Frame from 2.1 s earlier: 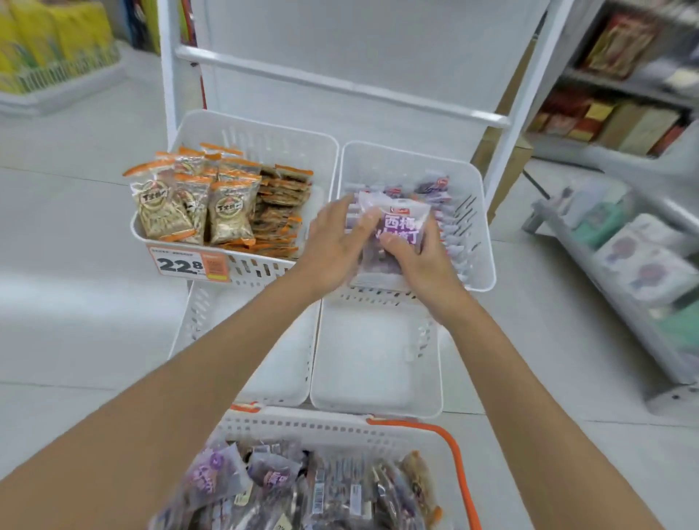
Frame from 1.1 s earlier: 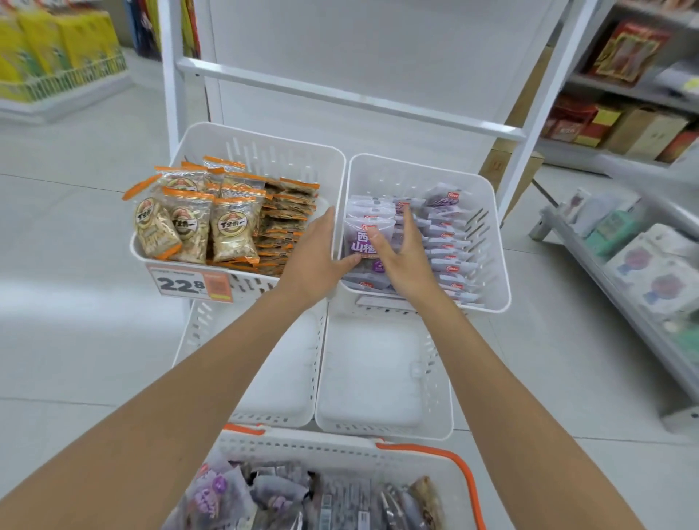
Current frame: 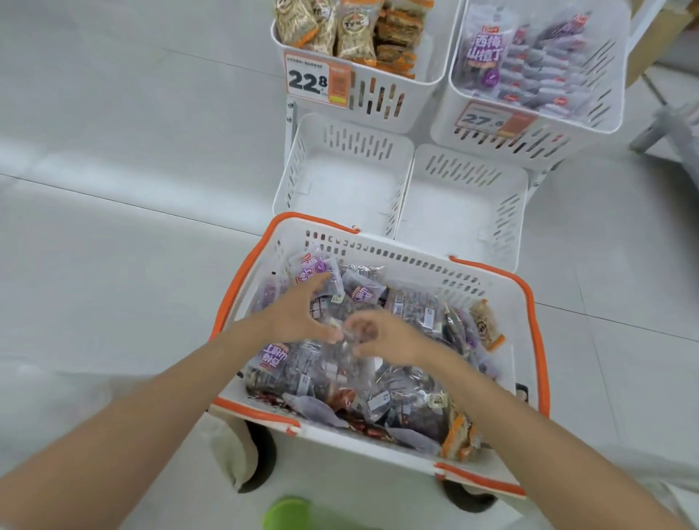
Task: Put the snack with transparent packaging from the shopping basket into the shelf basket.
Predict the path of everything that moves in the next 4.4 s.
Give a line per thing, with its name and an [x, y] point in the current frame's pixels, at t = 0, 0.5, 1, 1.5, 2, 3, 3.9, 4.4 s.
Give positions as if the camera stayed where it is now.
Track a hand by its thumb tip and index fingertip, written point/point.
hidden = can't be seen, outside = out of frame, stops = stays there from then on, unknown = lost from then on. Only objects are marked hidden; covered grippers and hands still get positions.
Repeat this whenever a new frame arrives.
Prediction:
transparent snack packet: hidden [302, 292] [345, 234] [322, 200] [305, 215] [307, 210] stops
bunch of transparent snack packets: hidden hidden hidden hidden hidden [351, 301] [354, 278] [349, 245]
left hand: [346, 336]/[338, 280] [312, 284]/[305, 276] [346, 263]/[335, 217] [316, 198]/[304, 178] [296, 222]/[298, 207] [358, 325]/[346, 291] [364, 283]/[347, 275] [353, 272]/[353, 254]
right hand: [352, 353]/[342, 333] [360, 344]/[367, 305] [354, 240]/[349, 206] [315, 212]/[317, 199] [311, 216]/[314, 208] [351, 319]/[358, 301] [364, 265]/[374, 244] [350, 263]/[360, 202]

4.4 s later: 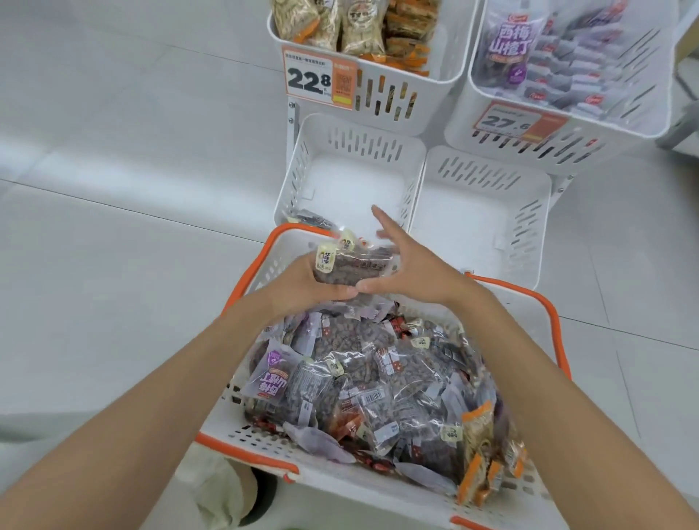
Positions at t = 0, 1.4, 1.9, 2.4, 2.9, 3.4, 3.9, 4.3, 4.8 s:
bunch of transparent snack packets: [354, 263] [314, 203] stops
bunch of transparent snack packets: hidden hidden [389, 348] [329, 335] [376, 314] [360, 185] [320, 187] [320, 181] [320, 181]
left hand: [358, 294]/[358, 272] [345, 234]/[343, 223] [369, 337]/[361, 303] [337, 327]/[331, 312] [393, 324]/[375, 306] [336, 196]/[314, 160] [291, 195]/[295, 187] [296, 195]/[290, 179] [312, 283]/[315, 271]
right hand: [355, 285]/[366, 215] [386, 246]/[382, 223] [406, 359]/[412, 340] [397, 426]/[383, 395] [388, 296]/[385, 295] [363, 197]/[375, 177] [325, 193]/[329, 180] [335, 192]/[344, 170] [355, 358]/[357, 336]

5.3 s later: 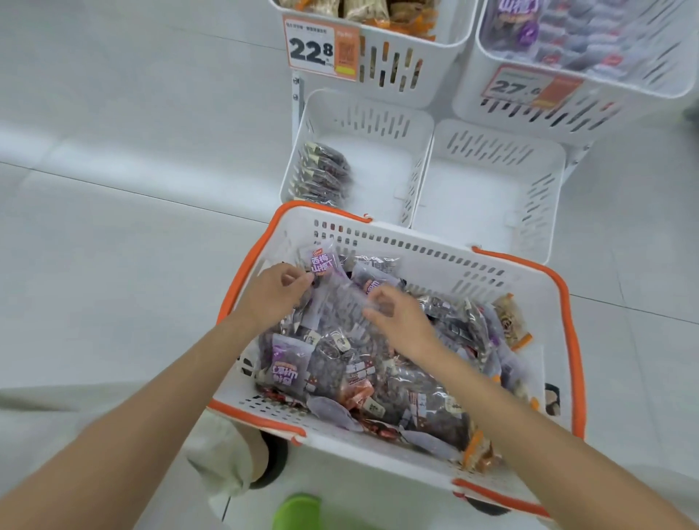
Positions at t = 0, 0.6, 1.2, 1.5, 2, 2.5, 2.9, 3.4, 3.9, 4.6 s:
bunch of transparent snack packets: [344, 309] [311, 270] [322, 263] [362, 281] [365, 227] [378, 140] [330, 141] stops
bunch of purple snack packets: [375, 282] [375, 282] [375, 282] [375, 282] [375, 282] [375, 282] [375, 282] [367, 277] [307, 242] [411, 205]
left hand: [311, 274]/[306, 283] [316, 292]/[319, 279] [319, 255]/[299, 272] [358, 243]/[368, 260] [357, 245]/[355, 208] [336, 186]/[298, 132] [329, 175]/[295, 132] [317, 227]/[320, 204] [315, 251]/[307, 240] [422, 202]/[428, 190]
right hand: [362, 311]/[362, 308] [375, 290]/[373, 278] [400, 303]/[394, 286] [377, 279]/[373, 270] [373, 236]/[376, 189] [378, 155]/[385, 135] [330, 150]/[344, 129] [374, 266]/[388, 265] [345, 264]/[346, 238] [433, 182]/[438, 160]

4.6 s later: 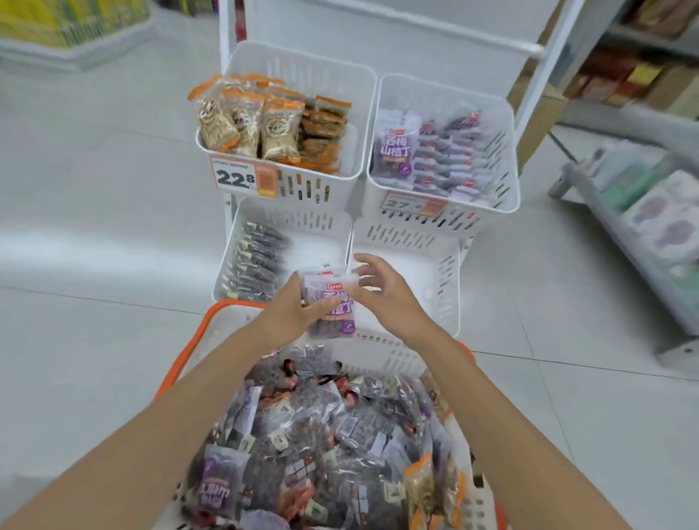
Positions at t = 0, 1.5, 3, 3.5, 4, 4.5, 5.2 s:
bunch of purple snack packets: [329, 304] [394, 165] stops
bunch of purple snack packets: hidden hidden [208, 368] [218, 373] [298, 375] [381, 270] [439, 144]
left hand: [337, 302]/[342, 290] [378, 205]/[372, 180] [203, 372]/[208, 350] [219, 361]/[227, 354] [303, 404]/[304, 356] [386, 267]/[375, 250] [411, 187]/[409, 124]
right hand: [345, 285]/[348, 264] [405, 216]/[426, 179] [236, 464]/[235, 450] [273, 445]/[271, 442] [309, 394]/[311, 332] [380, 282]/[389, 253] [429, 158]/[454, 116]

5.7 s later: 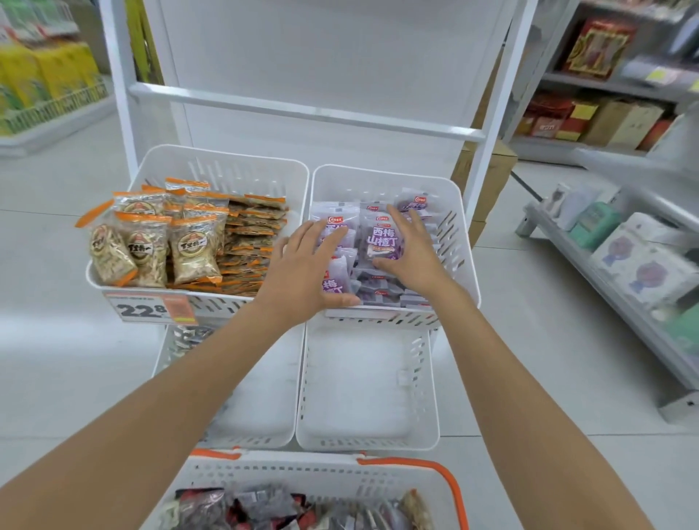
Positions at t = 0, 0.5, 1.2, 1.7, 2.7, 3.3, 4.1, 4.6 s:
bunch of purple snack packets: [381, 239] [384, 260] stops
bunch of orange-edged seed packets: outside outside outside outside outside outside [219, 429] [227, 210]
left hand: [360, 296]/[342, 224] [344, 425]/[337, 378] outside outside outside outside [195, 402]/[200, 406] [136, 258]/[68, 234]
right hand: [373, 261]/[389, 206] [369, 464]/[364, 407] outside outside outside outside [214, 443]/[216, 411] [222, 218]/[252, 202]

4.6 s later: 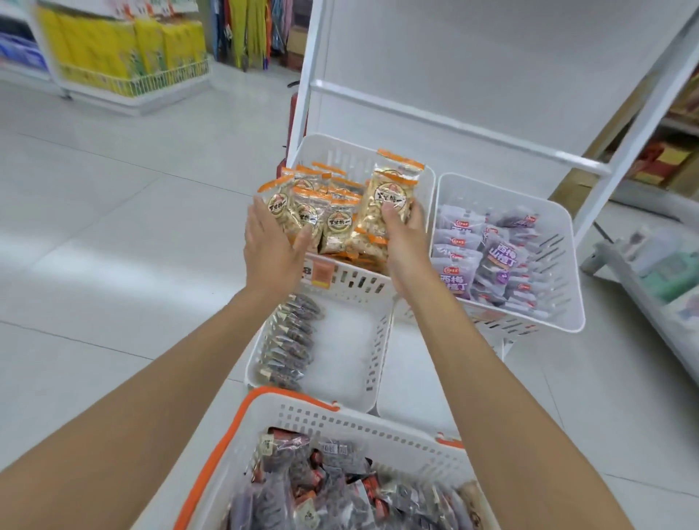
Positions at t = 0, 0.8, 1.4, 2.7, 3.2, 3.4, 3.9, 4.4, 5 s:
bunch of orange-edged seed packets: [388, 200] [339, 231] [337, 231] [377, 243] [353, 232] [350, 233] [349, 233] [352, 235] [355, 242]
left hand: [307, 226]/[257, 197] [315, 238]/[304, 199] [312, 234]/[282, 186] [356, 227]/[340, 223] [350, 236]/[345, 197] [342, 247]/[329, 199] [340, 239]/[324, 191] [336, 241]/[331, 205] [390, 395]/[389, 382]
right hand: [385, 206]/[401, 196] [338, 236]/[362, 204] [332, 238]/[350, 203] [381, 222]/[390, 180] [350, 241]/[367, 244] [349, 244]/[365, 245] [342, 241]/[367, 217] [344, 250]/[356, 205] [413, 438]/[406, 409]

